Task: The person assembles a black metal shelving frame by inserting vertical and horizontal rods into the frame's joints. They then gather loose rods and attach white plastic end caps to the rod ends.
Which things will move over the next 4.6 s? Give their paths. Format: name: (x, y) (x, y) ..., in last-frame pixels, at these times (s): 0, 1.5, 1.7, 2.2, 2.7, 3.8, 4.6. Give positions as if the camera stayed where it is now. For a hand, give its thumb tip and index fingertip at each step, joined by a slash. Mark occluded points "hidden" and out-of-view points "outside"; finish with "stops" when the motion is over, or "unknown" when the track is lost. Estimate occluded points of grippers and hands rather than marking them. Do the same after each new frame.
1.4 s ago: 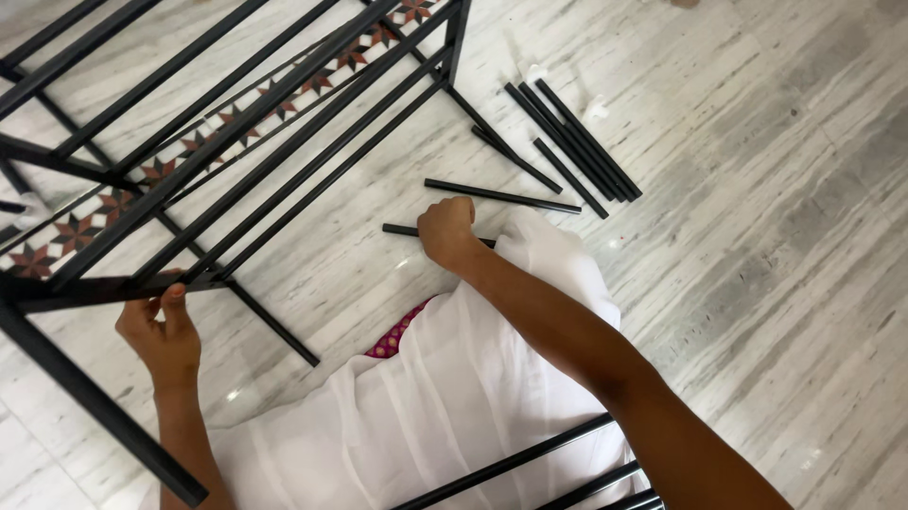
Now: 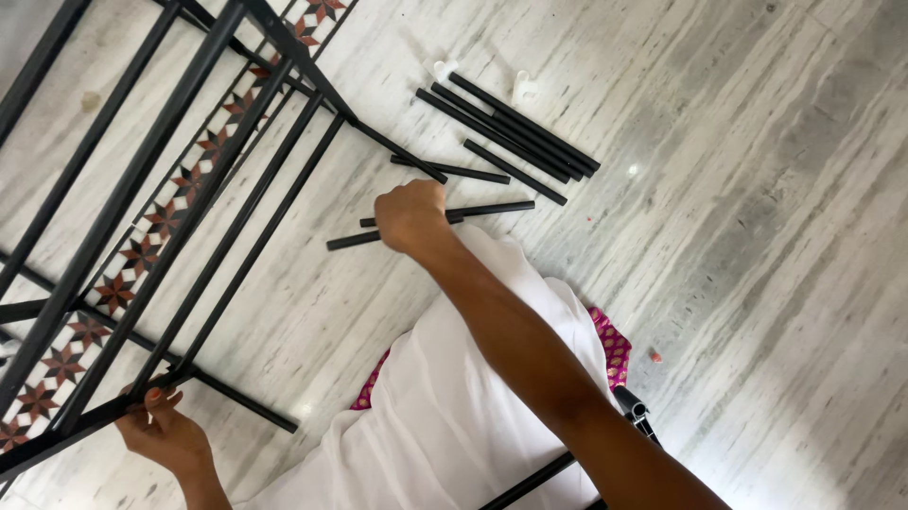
black metal rack frame: (163, 213) (142, 257) (138, 260) (132, 263) (129, 258) (108, 234) (112, 229)
short black rod: (451, 170) (451, 170) (437, 172) (445, 185) (419, 190) (291, 82) (266, 70)
left hand: (148, 393)/(146, 389) (171, 375)/(155, 369) (168, 378)/(154, 375) (166, 377)/(152, 373) (164, 375)/(155, 372) (120, 386)/(114, 380) (125, 386)/(116, 381)
right hand: (403, 224)/(402, 228) (472, 184)/(473, 169) (475, 164)/(473, 160) (468, 184)/(478, 184) (411, 169)/(445, 160) (337, 87)/(318, 58) (345, 71)/(301, 30)

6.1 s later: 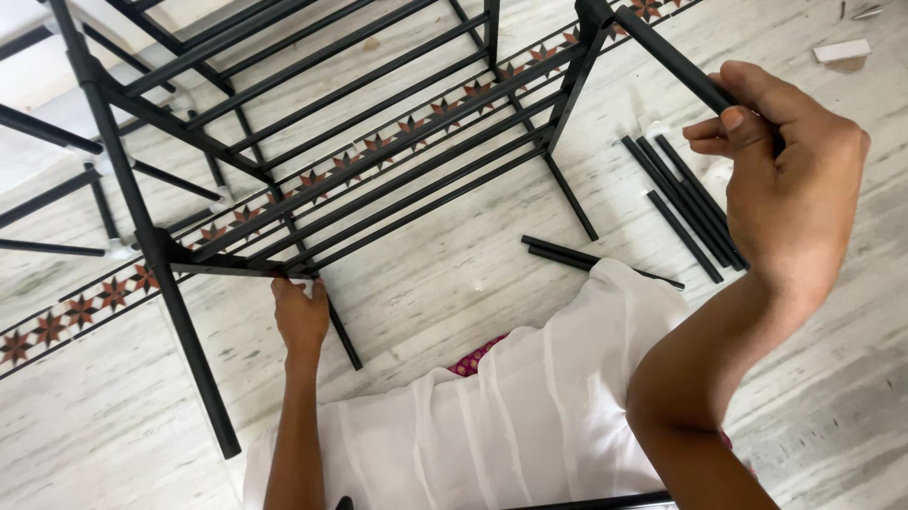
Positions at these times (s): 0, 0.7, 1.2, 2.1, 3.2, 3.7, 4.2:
black metal rack frame: (348, 149) (370, 124) (361, 110) (356, 121) (286, 189) (298, 170) (281, 177)
short black rod: (695, 78) (685, 90) (638, 101) (639, 100) (637, 81) (620, 41) (633, 13)
left hand: (318, 280)/(293, 279) (491, 129)/(478, 86) (486, 87)/(465, 97) (488, 98)/(461, 118) (136, 371)/(139, 342) (113, 318)/(125, 309) (126, 288)/(139, 291)
right hand: (740, 94)/(733, 61) (702, 125)/(699, 86) (632, 137)/(639, 101) (659, 101)/(643, 86) (713, 81)/(666, 48) (672, 31)/(634, 28) (661, 14)/(626, 20)

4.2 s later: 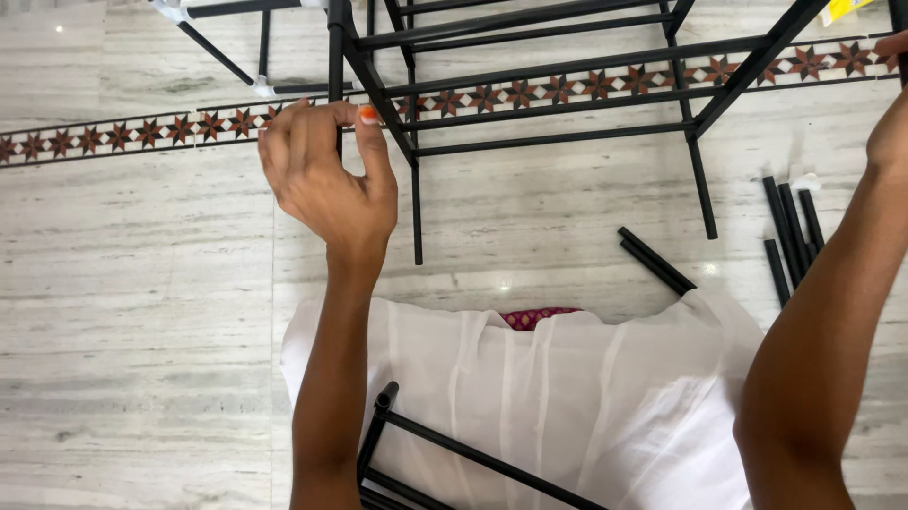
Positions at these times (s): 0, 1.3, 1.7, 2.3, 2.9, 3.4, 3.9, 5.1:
black metal rack frame: (546, 50) (559, 55) (556, 63) (549, 74) (552, 83) (538, 124) stops
short black rod: (901, 31) (883, 118) stops
black shelf tier with side brackets: (468, 479) (468, 479) (468, 479) (468, 479) (468, 479) (468, 479) outside outside
left hand: (363, 105)/(360, 117) (438, 255)/(415, 245) (439, 251)/(431, 262) (418, 243)/(428, 262) (434, 240)/(424, 264) (388, 282)/(385, 286) (403, 483)/(377, 458) (407, 366)/(397, 373)
right hand: outside/(875, 43) (698, 244)/(696, 240) (684, 207)/(693, 236) (700, 188)/(683, 209) (685, 205)/(695, 199) (646, 198)/(652, 190) (637, 204)/(647, 191) (599, 225)/(604, 211)

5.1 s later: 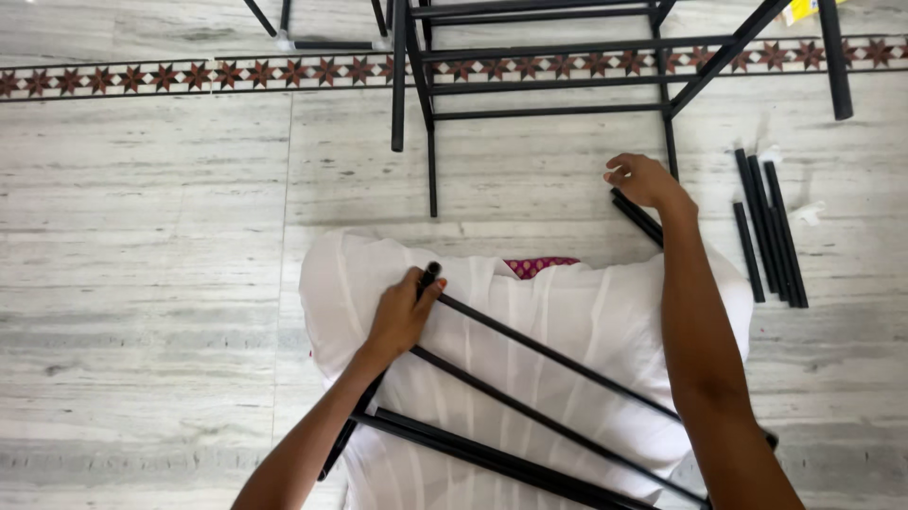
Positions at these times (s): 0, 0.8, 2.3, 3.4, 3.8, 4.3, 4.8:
black shelf tier with side brackets: (560, 418) (572, 319) (553, 229) (569, 230) (547, 189) stops
long black rod: (504, 466) (504, 466) (514, 419) (482, 345) (522, 275) (525, 262) (518, 252)
left hand: (441, 272)/(428, 282) (437, 196)/(440, 203) (380, 188)/(399, 194) (411, 203)/(418, 181) (390, 195)/(399, 179) stops
right hand: (609, 175)/(613, 165) (432, 283)/(425, 260) (550, 439)/(522, 406) (499, 299)/(539, 309) (536, 245)/(561, 263) (548, 225)/(571, 247) (548, 224)/(574, 238)

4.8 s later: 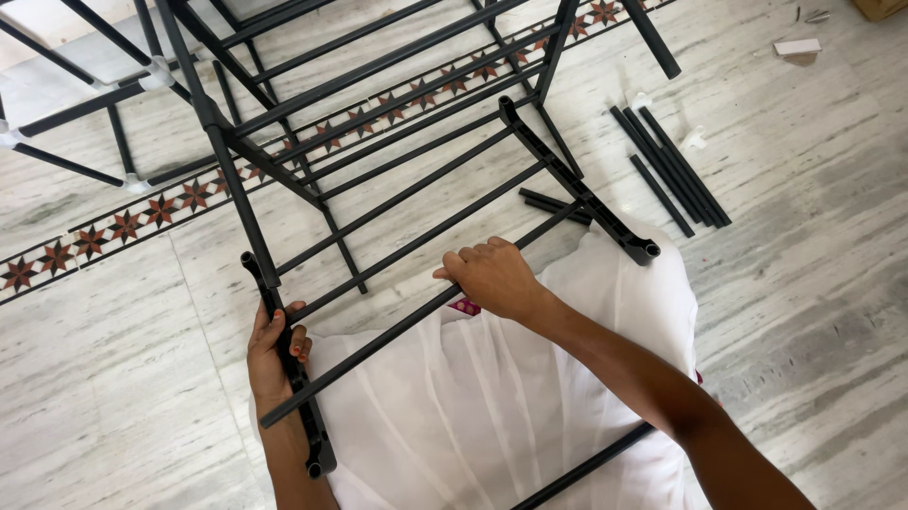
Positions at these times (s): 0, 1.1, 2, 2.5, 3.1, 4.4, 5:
black shelf tier with side brackets: (423, 238) (449, 242) (442, 242) (441, 249) (433, 254) (424, 252) (425, 252)
long black rod: (426, 310) (454, 290) (441, 300) (408, 315) (399, 318) (389, 323) (379, 329)
left hand: (278, 313)/(277, 286) (286, 314)/(281, 291) (302, 315)/(277, 286) (303, 312)/(301, 292) (297, 315)/(282, 290) (291, 313)/(271, 287) (291, 314)/(272, 288)
right hand: (438, 274)/(468, 276) (478, 271)/(469, 267) (488, 279)/(466, 270) (389, 345)/(336, 353) (397, 342)/(339, 358) (396, 350)/(341, 369) (397, 350)/(342, 370)

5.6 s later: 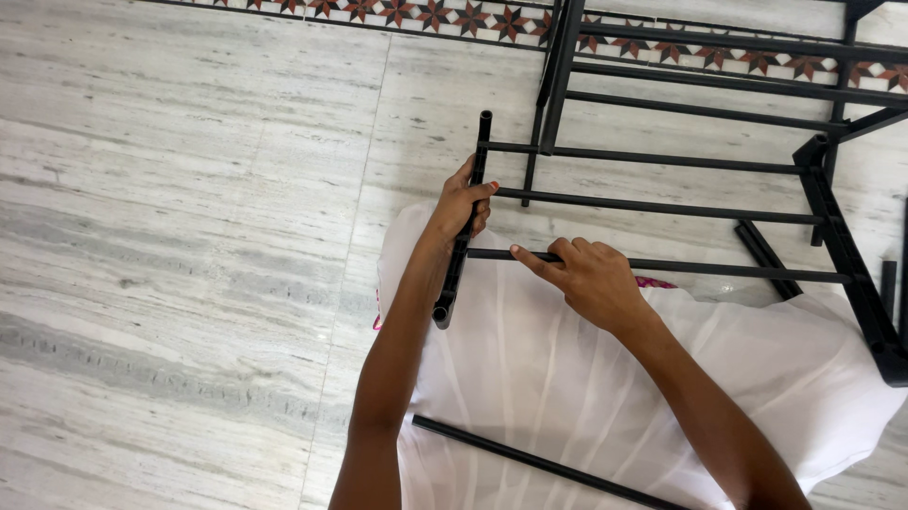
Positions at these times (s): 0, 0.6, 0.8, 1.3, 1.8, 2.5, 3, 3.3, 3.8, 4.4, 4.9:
black shelf tier with side brackets: (655, 207) (654, 212) (646, 201) (640, 186) (644, 184) (645, 179) (624, 153) (619, 165) (625, 174) stops
long black rod: (658, 265) (663, 263) (670, 262) (707, 245) stops
long black rod: (560, 469) (560, 469) (560, 469) (560, 469) (560, 469) (560, 469) (560, 469) (560, 469) (584, 431) (580, 299) (589, 291)
left hand: (495, 186)/(482, 150) (497, 187)/(488, 163) (486, 181)/(477, 148) (467, 175)/(464, 126) (462, 166)/(470, 124) (455, 155)/(474, 160) (445, 158)/(458, 159) (448, 173)/(459, 169) (454, 173)/(466, 172) stops
right hand: (565, 265)/(515, 247) (570, 261)/(519, 237) (591, 259)/(575, 230) outside outside/(808, 212) outside/(835, 217) outside (662, 480)/(660, 456) (594, 458)/(599, 413) (573, 313)/(586, 286) (591, 299)/(600, 279)

